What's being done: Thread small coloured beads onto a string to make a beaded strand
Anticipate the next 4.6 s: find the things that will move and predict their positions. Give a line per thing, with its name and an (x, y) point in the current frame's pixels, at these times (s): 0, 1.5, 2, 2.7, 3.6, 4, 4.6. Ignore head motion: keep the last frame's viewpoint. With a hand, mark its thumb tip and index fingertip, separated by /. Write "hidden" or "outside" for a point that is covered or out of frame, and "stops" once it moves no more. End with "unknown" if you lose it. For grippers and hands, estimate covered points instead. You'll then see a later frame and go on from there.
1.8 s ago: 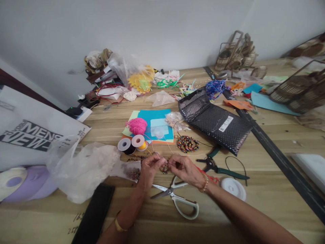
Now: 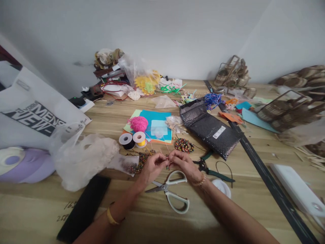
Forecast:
white-handled scissors: (169, 189) (189, 186) (174, 167) (170, 166) (170, 166) (170, 166) (174, 165)
small beaded strand on string: (168, 165) (155, 161) (154, 163) (156, 165) (157, 165) (158, 165) (159, 163)
left hand: (170, 162)/(167, 163) (156, 156)/(156, 156) (156, 156)/(156, 156) (160, 159)/(160, 158) stops
right hand: (169, 156)/(170, 161) (196, 199)/(184, 179) (172, 180)/(171, 158) (170, 173)/(166, 158) (169, 172)/(166, 159) (168, 172)/(166, 159) (171, 170)/(169, 157)

